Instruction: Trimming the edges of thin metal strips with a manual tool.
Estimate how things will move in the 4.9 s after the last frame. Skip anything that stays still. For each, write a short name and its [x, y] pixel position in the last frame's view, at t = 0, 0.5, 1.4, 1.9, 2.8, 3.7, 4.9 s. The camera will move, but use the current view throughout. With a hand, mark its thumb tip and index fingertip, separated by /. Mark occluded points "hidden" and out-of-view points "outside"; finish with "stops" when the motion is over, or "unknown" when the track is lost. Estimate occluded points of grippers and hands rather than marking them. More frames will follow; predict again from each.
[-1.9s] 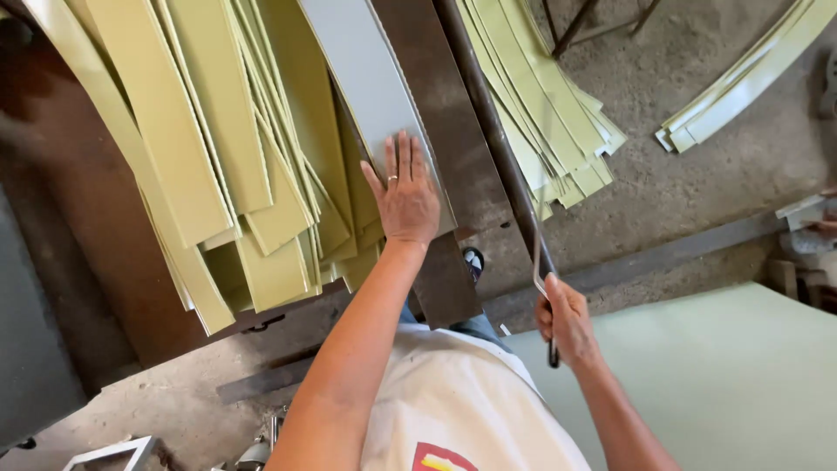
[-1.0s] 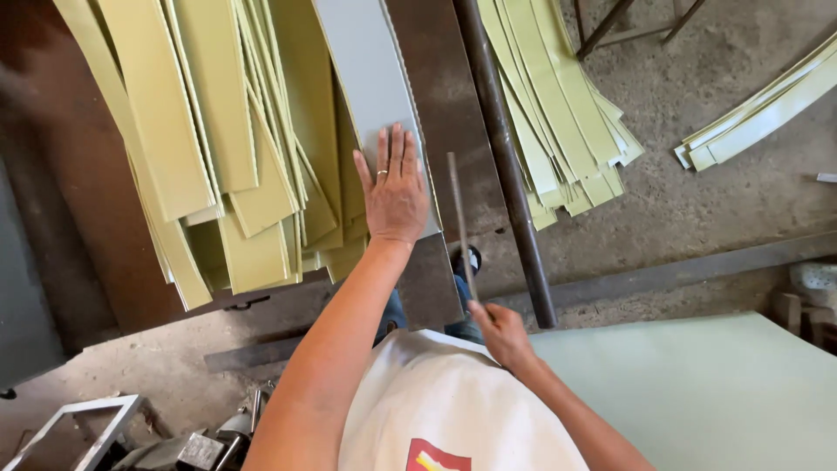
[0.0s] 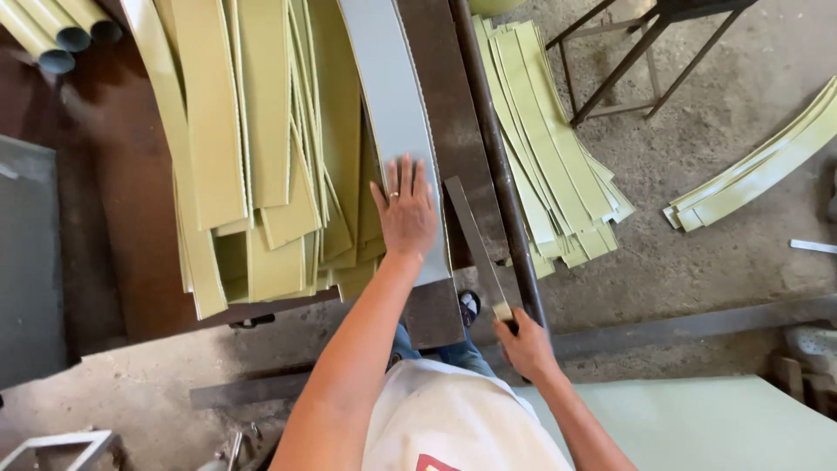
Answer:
curved grey metal strip: [390, 85] [394, 100] [394, 95] [396, 105] [395, 85] [395, 85] [429, 218]
flat metal bar tool with black handle: [479, 255] [471, 257] [451, 226] [568, 214] [467, 214] [454, 196] [532, 364]
left hand: [429, 190]/[417, 164] [425, 183]/[416, 151] [426, 183]/[417, 152] [426, 166]/[417, 136] [428, 167]/[419, 134] [425, 147]/[415, 116] [443, 256]/[429, 165]
right hand: [495, 323]/[502, 321] [484, 324]/[488, 347] [484, 276]/[482, 296] [542, 272]/[529, 295] [474, 269]/[474, 290] [492, 229]/[485, 260] [466, 415]/[474, 444]

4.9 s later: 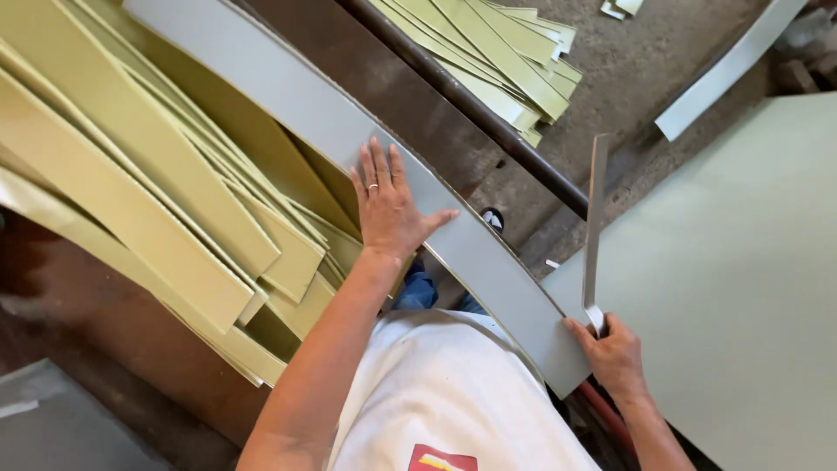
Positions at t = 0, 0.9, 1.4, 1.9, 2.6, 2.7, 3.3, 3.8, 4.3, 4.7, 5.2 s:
curved grey metal strip: [421, 190] [374, 162] [371, 166] [402, 181] [407, 177] [408, 182] [439, 218] [456, 252] [464, 248] [471, 249] [476, 257]
flat metal bar tool with black handle: [594, 242] [598, 165] [485, 222] [515, 184] [459, 191] [499, 170] [527, 218] [563, 262] [496, 212] [536, 195] [502, 185]
left hand: [457, 212]/[388, 146] [468, 245]/[399, 171] [467, 246]/[400, 170] [439, 210]/[365, 133] [435, 206]/[359, 127] [433, 206]/[360, 128] [462, 248]/[393, 173] [457, 232]/[383, 148] stops
right hand: [570, 322]/[594, 338] [589, 250]/[594, 284] [531, 276]/[559, 289] [544, 252]/[559, 262] [515, 221]/[531, 247] [516, 209]/[528, 231] [526, 295]/[559, 309] [570, 330]/[601, 344] [543, 261]/[560, 280] [555, 224]/[568, 250] [531, 204]/[541, 234]

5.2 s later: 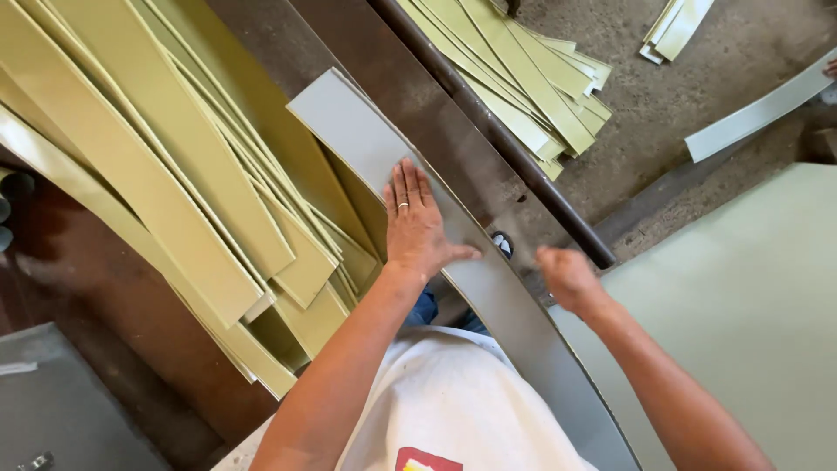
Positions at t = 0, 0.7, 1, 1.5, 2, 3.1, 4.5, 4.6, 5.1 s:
curved grey metal strip: [494, 290] [474, 264] [477, 262] [507, 221] [494, 231] [500, 252] [497, 244] [495, 246] [499, 252]
flat metal bar tool with black handle: [526, 220] [497, 205] [476, 195] [496, 173] [515, 152] [519, 155] [486, 139] [474, 154] [490, 77]
left hand: [479, 259]/[412, 170] [454, 218]/[383, 130] [459, 221]/[386, 135] [499, 201]/[434, 133] [463, 202]/[384, 124] [466, 204]/[408, 128] [465, 189]/[403, 97] stops
right hand: [553, 243]/[559, 274] [549, 241]/[557, 261] [545, 221]/[551, 242] [510, 200]/[535, 206] [540, 220]/[562, 225] [549, 211]/[563, 235] [523, 194]/[544, 218] [521, 203]/[550, 226] [522, 148]/[535, 183]

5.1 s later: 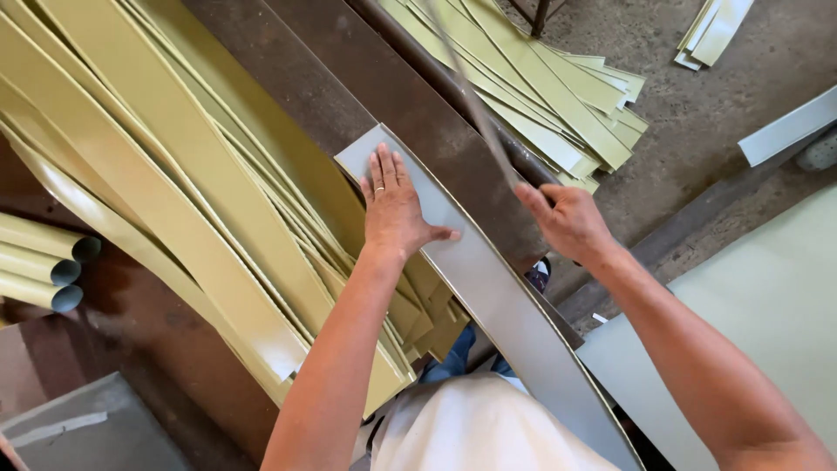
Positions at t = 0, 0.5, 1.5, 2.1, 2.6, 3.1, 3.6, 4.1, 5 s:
curved grey metal strip: [504, 304] [506, 308] [509, 225] [424, 170] [365, 109] [391, 134] [362, 137] [391, 131] [391, 131]
flat metal bar tool with black handle: [481, 118] [486, 212] [611, 193] [526, 163] [551, 222] [577, 219] [523, 234] [537, 209] [522, 190]
left hand: [460, 240]/[392, 148] [458, 240]/[389, 147] [554, 353]/[524, 356] [500, 283]/[501, 287] [444, 207]/[440, 217] [444, 258]/[448, 266] [426, 256]/[429, 260] unknown
right hand: [521, 191]/[540, 223] [530, 263]/[562, 288] [603, 281]/[631, 294] [549, 231]/[556, 238] [579, 282]/[585, 290] [584, 284]/[592, 284] [556, 299]/[566, 280] [559, 274]/[565, 272] [549, 253]/[564, 259]

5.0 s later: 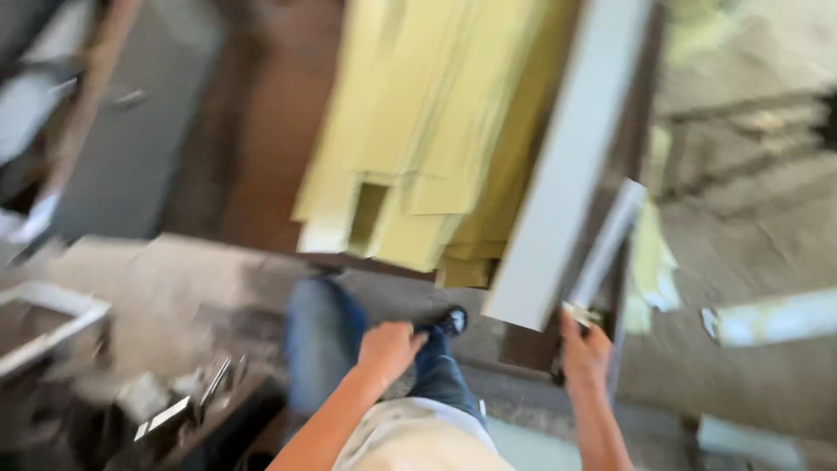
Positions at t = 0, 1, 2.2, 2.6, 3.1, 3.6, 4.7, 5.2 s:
curved grey metal strip: [578, 137] [571, 125] [574, 117] [566, 112] [572, 110] [588, 52] [602, 32] [611, 35]
flat metal bar tool with black handle: [602, 259] [597, 257] [574, 280] [550, 282] [558, 297] [549, 292] [549, 283] [554, 285]
left hand: [428, 338]/[410, 340] [569, 206]/[528, 209] [565, 196]/[529, 203] [566, 196]/[530, 202] [557, 198]/[521, 187] [527, 252]/[539, 167] [535, 247]/[547, 164] [542, 254]/[554, 165]
right hand: [570, 313]/[569, 327] [570, 333]/[570, 343] [542, 352]/[546, 375] [533, 354]/[544, 378] [525, 359]/[533, 380] [517, 362]/[523, 358] [517, 342]/[518, 358] [524, 348]/[525, 369]

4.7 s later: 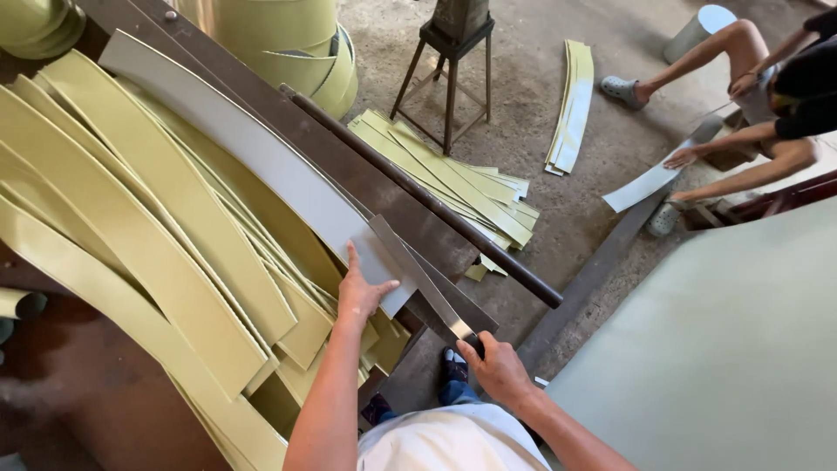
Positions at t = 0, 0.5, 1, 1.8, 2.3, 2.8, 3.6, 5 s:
curved grey metal strip: [272, 160] [281, 155] [278, 157] [284, 169] [281, 166] [281, 170] [302, 189] [301, 193]
flat metal bar tool with black handle: [429, 290] [434, 286] [434, 283] [442, 289] [442, 286] [443, 286] [436, 284] [450, 306]
left hand: [397, 285]/[342, 241] [405, 282]/[345, 237] [402, 277]/[337, 232] [407, 282]/[341, 232] [399, 275]/[332, 226] stops
right hand: [460, 342]/[477, 348] [470, 338]/[490, 346] [469, 341]/[491, 350] [476, 343]/[498, 355] [476, 344]/[499, 358] [476, 342]/[500, 357] [474, 345]/[490, 349] [485, 357]/[509, 365]

